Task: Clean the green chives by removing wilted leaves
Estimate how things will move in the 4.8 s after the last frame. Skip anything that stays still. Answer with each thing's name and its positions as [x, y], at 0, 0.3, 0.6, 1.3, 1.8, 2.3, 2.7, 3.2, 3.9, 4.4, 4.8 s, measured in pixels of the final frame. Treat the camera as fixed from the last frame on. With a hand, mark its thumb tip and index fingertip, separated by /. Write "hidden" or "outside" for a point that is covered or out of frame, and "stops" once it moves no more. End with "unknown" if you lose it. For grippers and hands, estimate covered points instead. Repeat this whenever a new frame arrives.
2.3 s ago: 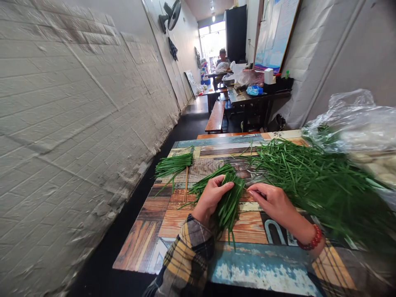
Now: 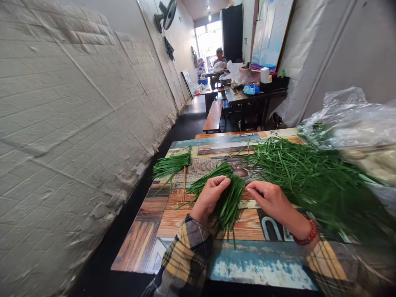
bunch of green chives on a skewer: [230, 203] [230, 204] [231, 204] [232, 202] [233, 205] [233, 205] [236, 207] [237, 209] [224, 202] [233, 213] [237, 215]
left hand: [232, 181]/[231, 188] [232, 181]/[231, 193] [235, 181]/[235, 192] [238, 185]/[237, 187] [242, 188]/[240, 193] [242, 188]/[240, 193] [245, 190]/[243, 195] [247, 192]/[246, 195] [228, 181]/[228, 188] [243, 192]/[242, 200] [242, 192]/[241, 200]
right hand: [249, 189]/[248, 195] [251, 189]/[249, 195] [250, 189]/[249, 196] [250, 187]/[246, 188] [247, 190]/[246, 192] [246, 190]/[247, 192] [247, 191]/[245, 189] [246, 188]/[244, 188] [269, 177]/[261, 183] [239, 187]/[240, 190] [241, 184]/[244, 190]

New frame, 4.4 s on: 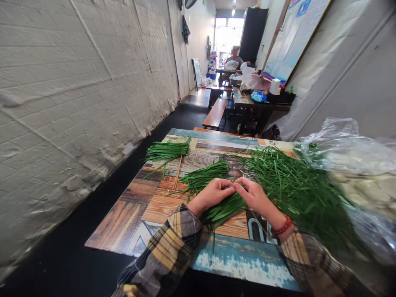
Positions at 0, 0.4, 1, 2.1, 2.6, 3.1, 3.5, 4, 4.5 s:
left hand: [240, 191]/[236, 198] [239, 190]/[235, 197] [212, 162]/[213, 166] [231, 184]/[231, 183] [236, 189]/[236, 191] [236, 185]/[235, 187] [235, 184]/[233, 188] [236, 186]/[237, 187] [236, 185]/[237, 187]
right hand: [236, 185]/[235, 189] [238, 183]/[239, 189] [243, 192]/[241, 197] [240, 190]/[236, 192] [241, 190]/[237, 191] stops

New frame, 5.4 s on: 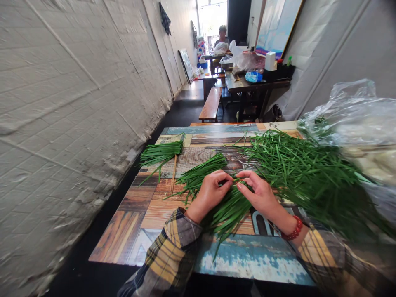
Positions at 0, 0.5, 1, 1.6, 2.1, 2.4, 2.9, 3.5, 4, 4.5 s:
left hand: [232, 182]/[235, 185] [223, 177]/[228, 176] [224, 183]/[226, 186] [223, 183]/[225, 185] [223, 181]/[230, 178] [229, 180]/[231, 181] [230, 181]/[232, 182] [229, 181]/[233, 182] [230, 181]/[233, 184] [219, 172]/[223, 172]
right hand: [239, 185]/[237, 178] [238, 187]/[237, 185] [237, 188]/[236, 186] [237, 188]/[236, 185] [238, 187]/[235, 184] [238, 186]/[234, 184] [237, 186]/[233, 185] [237, 186]/[234, 184] [237, 187]/[235, 174] [237, 188]/[236, 185]

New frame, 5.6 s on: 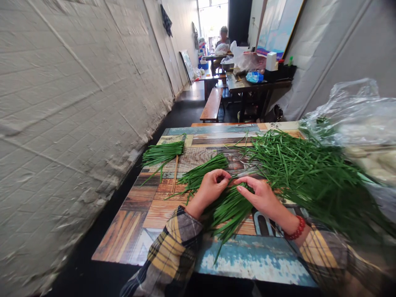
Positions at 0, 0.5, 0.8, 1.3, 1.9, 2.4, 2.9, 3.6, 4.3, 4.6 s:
left hand: [228, 181]/[231, 181] [232, 182]/[233, 185] [232, 182]/[233, 185] [233, 183]/[233, 185] [234, 184]/[235, 189] [221, 175]/[225, 175] [220, 180]/[223, 182] [230, 182]/[232, 184] stops

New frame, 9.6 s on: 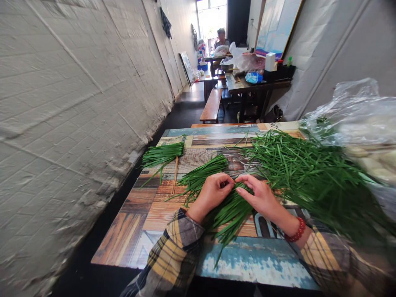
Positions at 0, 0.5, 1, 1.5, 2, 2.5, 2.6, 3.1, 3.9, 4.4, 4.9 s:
left hand: [234, 185]/[236, 189] [218, 175]/[221, 176] [221, 181]/[223, 183] [229, 182]/[231, 184] [228, 182]/[233, 183] [229, 183]/[234, 184] [229, 183]/[234, 184] [229, 183]/[235, 185] [230, 183]/[235, 185] [230, 184]/[235, 186] [230, 186]/[236, 188]

